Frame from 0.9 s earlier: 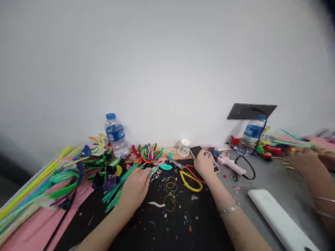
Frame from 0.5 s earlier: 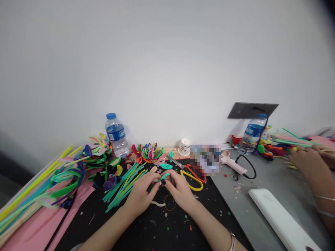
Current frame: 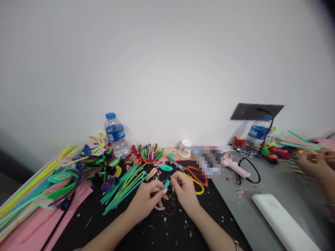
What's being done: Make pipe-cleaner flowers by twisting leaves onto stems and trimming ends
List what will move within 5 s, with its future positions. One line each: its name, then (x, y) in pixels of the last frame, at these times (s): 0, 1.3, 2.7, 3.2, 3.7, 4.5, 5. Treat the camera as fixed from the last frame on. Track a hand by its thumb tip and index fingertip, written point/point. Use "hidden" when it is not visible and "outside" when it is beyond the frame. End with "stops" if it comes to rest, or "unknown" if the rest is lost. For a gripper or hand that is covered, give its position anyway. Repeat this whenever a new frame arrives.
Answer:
teal pipe cleaner: (165, 185) (156, 213) (147, 212) (153, 217) (152, 217) (141, 218) (141, 215)
teal pipe cleaner: (166, 186) (158, 214) (154, 214) (157, 217) (155, 218) (146, 220) (144, 222)
left hand: (166, 190)/(165, 195) (169, 196)/(166, 202) (168, 187)/(167, 195) (170, 192)/(169, 201) (168, 190)/(166, 197) (166, 193)/(165, 202) (166, 191)/(165, 200)
right hand: (171, 178)/(173, 186) (169, 180)/(170, 188) (168, 183)/(171, 191) (167, 184)/(171, 191) (166, 184)/(169, 190) (160, 187)/(168, 195) (162, 187)/(170, 190)

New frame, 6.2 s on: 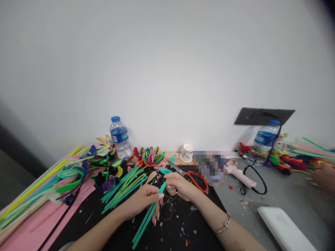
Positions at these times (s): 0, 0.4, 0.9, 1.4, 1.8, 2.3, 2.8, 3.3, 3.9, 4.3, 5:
teal pipe cleaner: (148, 212) (156, 201) (154, 185) (150, 181) (148, 176) (153, 182) (157, 181) (159, 182) (161, 184) (160, 185) (158, 181)
teal pipe cleaner: (150, 216) (157, 203) (158, 190) (162, 182) (159, 202) stops
left hand: (165, 193)/(162, 204) (162, 184)/(161, 193) (157, 177)/(156, 186) (153, 174)/(152, 175) (147, 169)/(144, 173) (154, 177)/(157, 173) (158, 186)/(161, 194) (158, 188)/(163, 193) (158, 189)/(160, 198) (157, 190)/(162, 195) (155, 184)/(159, 175)
right hand: (163, 183)/(172, 185) (164, 176)/(166, 186) (159, 194)/(160, 190) (163, 187)/(159, 181) (159, 194)/(155, 181) (164, 177)/(165, 176) (161, 181)/(163, 184) (160, 184)/(163, 183) (159, 186)/(164, 186) (161, 180)/(164, 185) (165, 173)/(168, 180)

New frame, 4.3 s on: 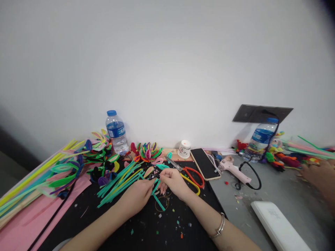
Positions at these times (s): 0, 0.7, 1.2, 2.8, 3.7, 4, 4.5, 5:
teal pipe cleaner: (156, 197) (156, 197) (156, 197) (156, 182) (150, 178) (149, 178) (150, 179) (148, 174)
left hand: (154, 185)/(159, 190) (152, 179)/(156, 170) (150, 174)/(152, 172) (143, 166)/(152, 163) (146, 169)/(154, 172) (146, 169)/(153, 172) (146, 169)/(154, 172) (144, 167)/(152, 170)
right hand: (157, 176)/(160, 180) (162, 169)/(164, 175) (161, 170)/(163, 178) (156, 183)/(157, 180) (196, 163)/(205, 155) (195, 163)/(205, 153) (195, 162)/(204, 152) (162, 184)/(161, 188)

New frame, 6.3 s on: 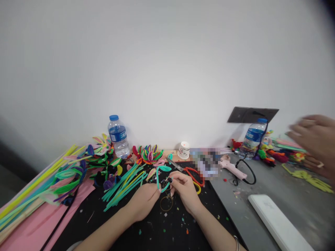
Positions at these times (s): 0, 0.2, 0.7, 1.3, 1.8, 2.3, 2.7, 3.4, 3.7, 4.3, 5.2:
teal pipe cleaner: (160, 189) (160, 190) (157, 184) (156, 180) (161, 186) (165, 191) (166, 193) (168, 185) (168, 185) (167, 181) (169, 182)
left hand: (162, 187)/(161, 199) (162, 188)/(160, 201) (160, 180)/(162, 188) (157, 175)/(159, 185) (161, 183)/(158, 194) (164, 195)/(159, 207) (163, 195)/(158, 206) (161, 190)/(157, 196) (160, 189)/(157, 196) (160, 186)/(158, 193) (161, 184)/(158, 196)
right hand: (169, 179)/(169, 181) (168, 180)/(169, 183) (168, 180)/(169, 184) (166, 184)/(165, 185) (172, 175)/(174, 184) (169, 179)/(172, 184) (170, 180)/(172, 182) (175, 173)/(178, 180) stops

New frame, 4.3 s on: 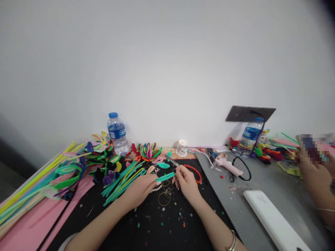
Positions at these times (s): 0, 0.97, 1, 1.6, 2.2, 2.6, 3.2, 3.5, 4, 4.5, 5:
teal pipe cleaner: (165, 177) (167, 178) (167, 178) (163, 174) (163, 174) (162, 174) (165, 176) (163, 174) (159, 178) (166, 192) (168, 184)
left hand: (158, 181)/(156, 189) (160, 180)/(156, 191) (160, 181)/(156, 192) (155, 172)/(152, 181) (156, 173)/(154, 184) (156, 173)/(154, 184) (161, 179)/(159, 189) (157, 176)/(157, 185) (155, 171)/(153, 181) (160, 182)/(156, 196) (161, 183)/(156, 191)
right hand: (175, 170)/(176, 177) (174, 169)/(176, 177) (174, 170)/(176, 177) (170, 173)/(172, 182) (169, 177)/(168, 176) (170, 176)/(171, 170) (172, 173)/(173, 169) (170, 173)/(174, 176) (167, 183)/(165, 188) (163, 187)/(161, 185) (166, 186)/(166, 187)

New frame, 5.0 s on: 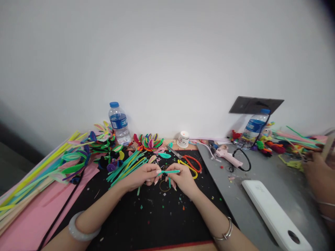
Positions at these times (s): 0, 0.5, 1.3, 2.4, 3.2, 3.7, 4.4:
teal pipe cleaner: (170, 172) (167, 185) (167, 180) (169, 178) (166, 183) (169, 182) (164, 166)
left hand: (163, 171)/(158, 179) (165, 182)/(158, 189) (166, 179)/(160, 186) (165, 175)/(162, 185) (165, 177)/(158, 184) (166, 180)/(161, 189) (164, 168)/(164, 174)
right hand: (167, 174)/(167, 175) (163, 182)/(167, 184) (164, 177)/(169, 181) (166, 172)/(171, 178) (165, 177)/(163, 178) (163, 178)/(167, 185) (172, 166)/(171, 170)

